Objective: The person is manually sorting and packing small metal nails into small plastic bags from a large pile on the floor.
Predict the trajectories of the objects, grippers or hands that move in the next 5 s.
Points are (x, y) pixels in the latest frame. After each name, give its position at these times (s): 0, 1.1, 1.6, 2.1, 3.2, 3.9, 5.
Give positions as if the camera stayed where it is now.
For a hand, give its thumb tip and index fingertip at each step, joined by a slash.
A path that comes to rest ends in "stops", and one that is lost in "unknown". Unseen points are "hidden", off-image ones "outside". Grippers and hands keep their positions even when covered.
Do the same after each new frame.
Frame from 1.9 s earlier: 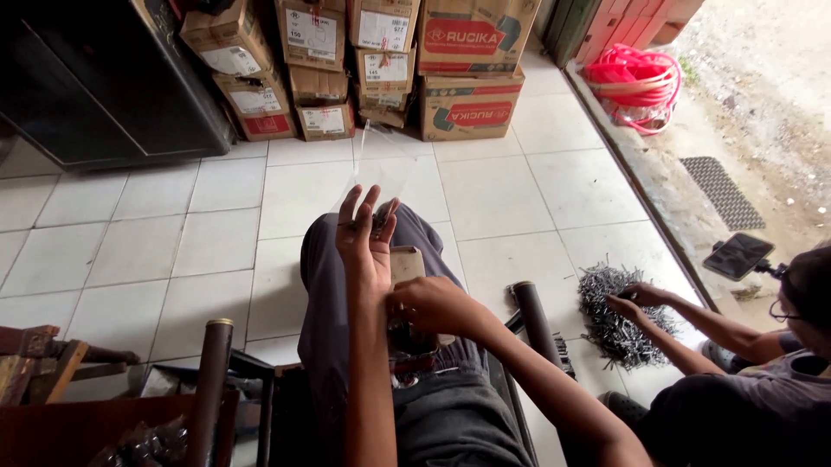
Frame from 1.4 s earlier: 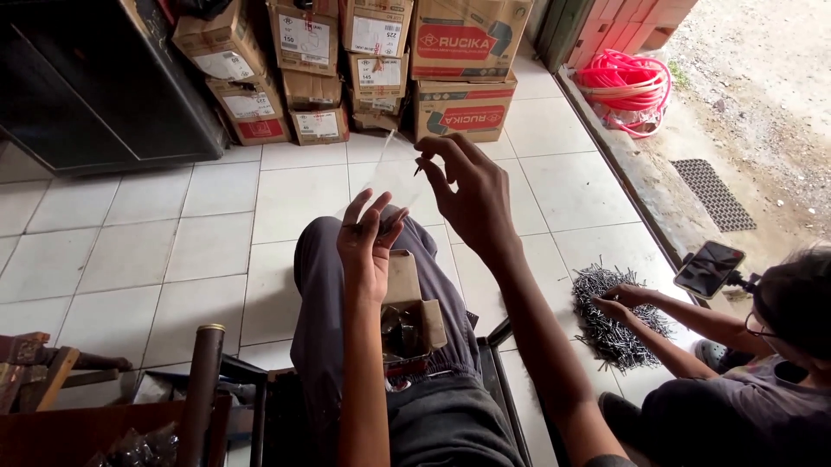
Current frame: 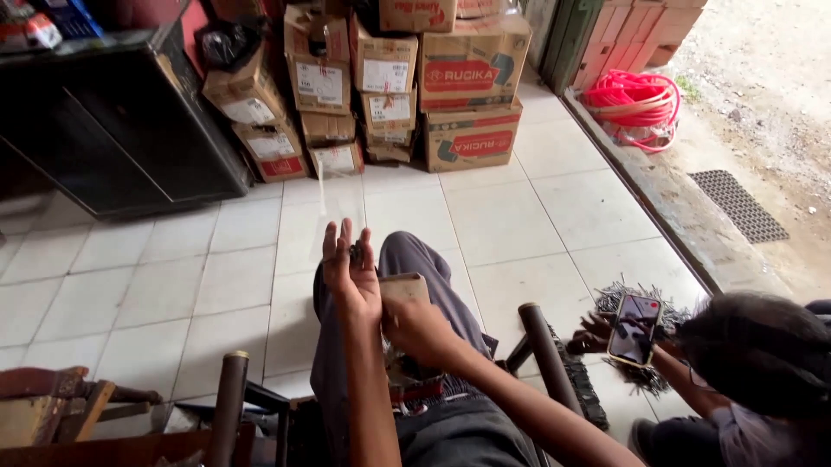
clear plastic bag of nails: (343, 211) (367, 212) (368, 213) (372, 215) (370, 215) (372, 211) (349, 210)
left hand: (340, 241)/(332, 226) (362, 244)/(350, 225) (363, 243)/(354, 224) (366, 243)/(356, 224) (362, 244)/(354, 226) (356, 238)/(350, 222) (352, 242)/(331, 216)
right hand: (382, 315)/(383, 316) (412, 365)/(407, 370) (410, 364)/(408, 370) (410, 362)/(411, 368) (408, 366)/(412, 365) (417, 313)/(404, 298) (397, 326)/(403, 317)

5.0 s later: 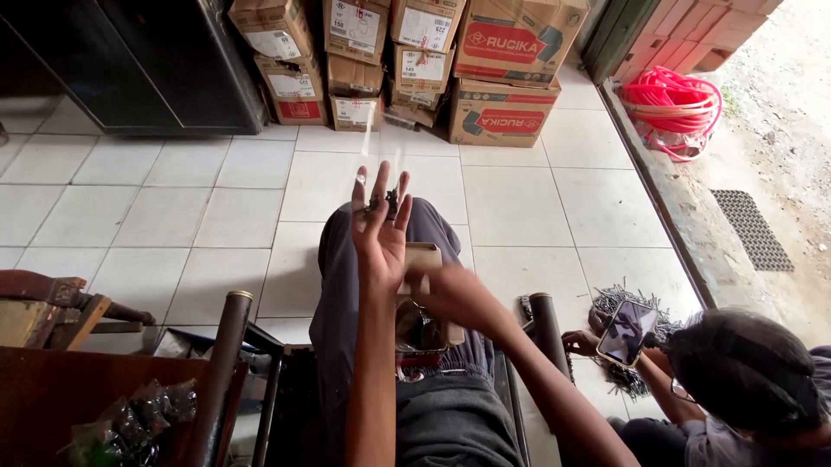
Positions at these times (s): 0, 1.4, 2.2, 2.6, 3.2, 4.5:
clear plastic bag of nails: (384, 163) (416, 171) (406, 154) (402, 159) (423, 159) (375, 162)
left hand: (382, 198)/(363, 167) (404, 232)/(392, 167) (415, 207)/(397, 162) (418, 204)/(413, 198) (409, 205)/(401, 190) (359, 190)/(358, 188)
right hand: (415, 293)/(421, 284) (445, 153)/(438, 139) (417, 209)/(416, 195) (426, 204)/(420, 196) (432, 196)/(434, 194) (429, 250)/(417, 250)

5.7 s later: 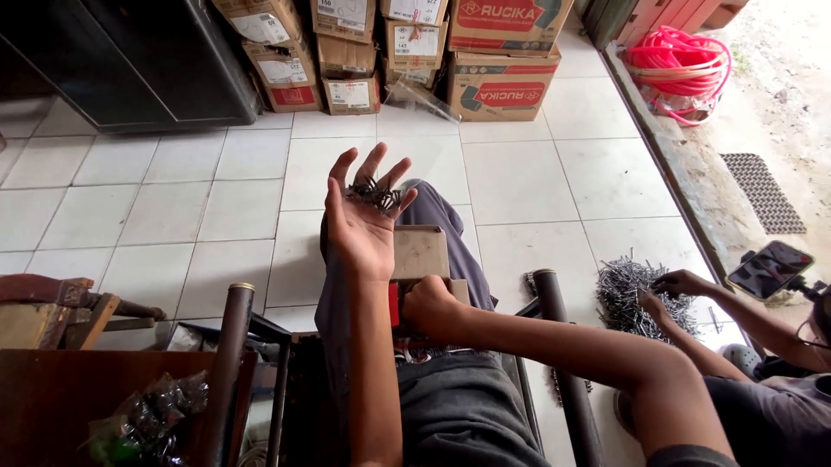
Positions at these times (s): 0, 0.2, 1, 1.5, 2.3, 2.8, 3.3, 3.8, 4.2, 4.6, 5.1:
clear plastic bag of nails: (400, 150) (403, 149) (405, 151) (404, 156) (400, 161) (405, 167) (406, 159) (394, 146) (390, 145) (405, 141) (395, 139)
pinch of small black nails: hidden hidden hidden (422, 281) (428, 154) (411, 164) hidden hidden hidden hidden hidden
left hand: (330, 179)/(354, 152) (335, 179)/(359, 152) (337, 181)/(362, 156) (329, 182)/(354, 159) (332, 182)/(357, 163) (342, 182)/(367, 163) (344, 187)/(364, 158) (398, 188)/(407, 174) (391, 185)/(379, 195) (412, 186)/(408, 175) (417, 191)/(409, 180)
right hand: (425, 316)/(424, 316) (432, 323)/(440, 321) (421, 313)/(417, 311) (423, 282)/(416, 272) (444, 157)/(434, 146) (421, 163)/(411, 156) (414, 124)/(412, 122) (398, 97)/(398, 101) (395, 179)/(442, 87) (416, 157)/(416, 148) (434, 176)/(432, 161)

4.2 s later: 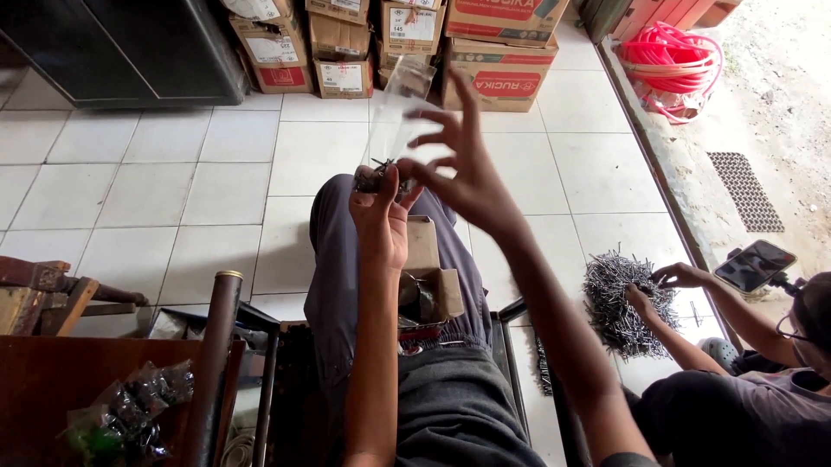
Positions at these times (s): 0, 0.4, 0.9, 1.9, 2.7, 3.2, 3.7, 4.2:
clear plastic bag of nails: (393, 132) (410, 128) (399, 126) (338, 120) (381, 117) (397, 118) (394, 119) (396, 125)
left hand: (393, 174)/(380, 184) (415, 175)/(411, 164) (420, 181)/(411, 169) (359, 165)/(357, 162) (387, 161)/(380, 164) (398, 163)/(387, 161) stops
right hand: (402, 167)/(454, 72) (423, 145)/(422, 136) (439, 166)/(438, 150) (418, 246)/(405, 260) (418, 303)/(415, 302) (416, 310)/(419, 314) (420, 314)/(422, 310) (428, 219)/(421, 203)

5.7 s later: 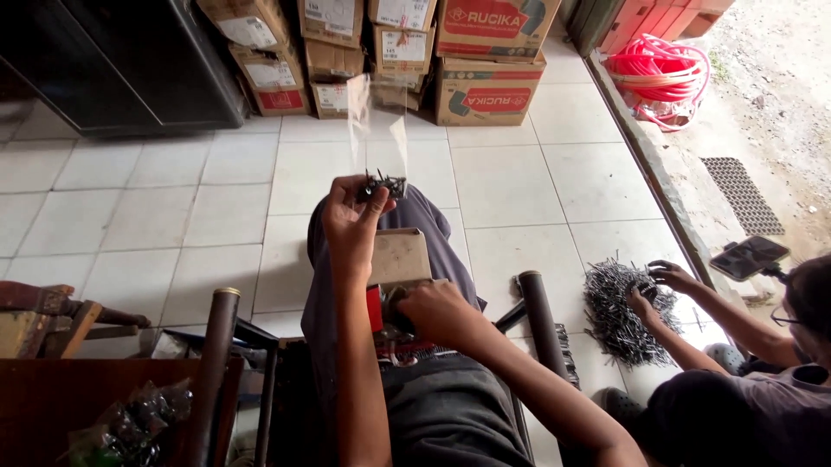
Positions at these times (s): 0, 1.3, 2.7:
clear plastic bag of nails: (379, 143) (397, 157) (389, 239)
left hand: (382, 188)/(368, 182) (399, 191)/(386, 186) (384, 274)/(383, 254)
right hand: (419, 318)/(417, 318) (412, 316)/(407, 318) (391, 264)/(379, 271)

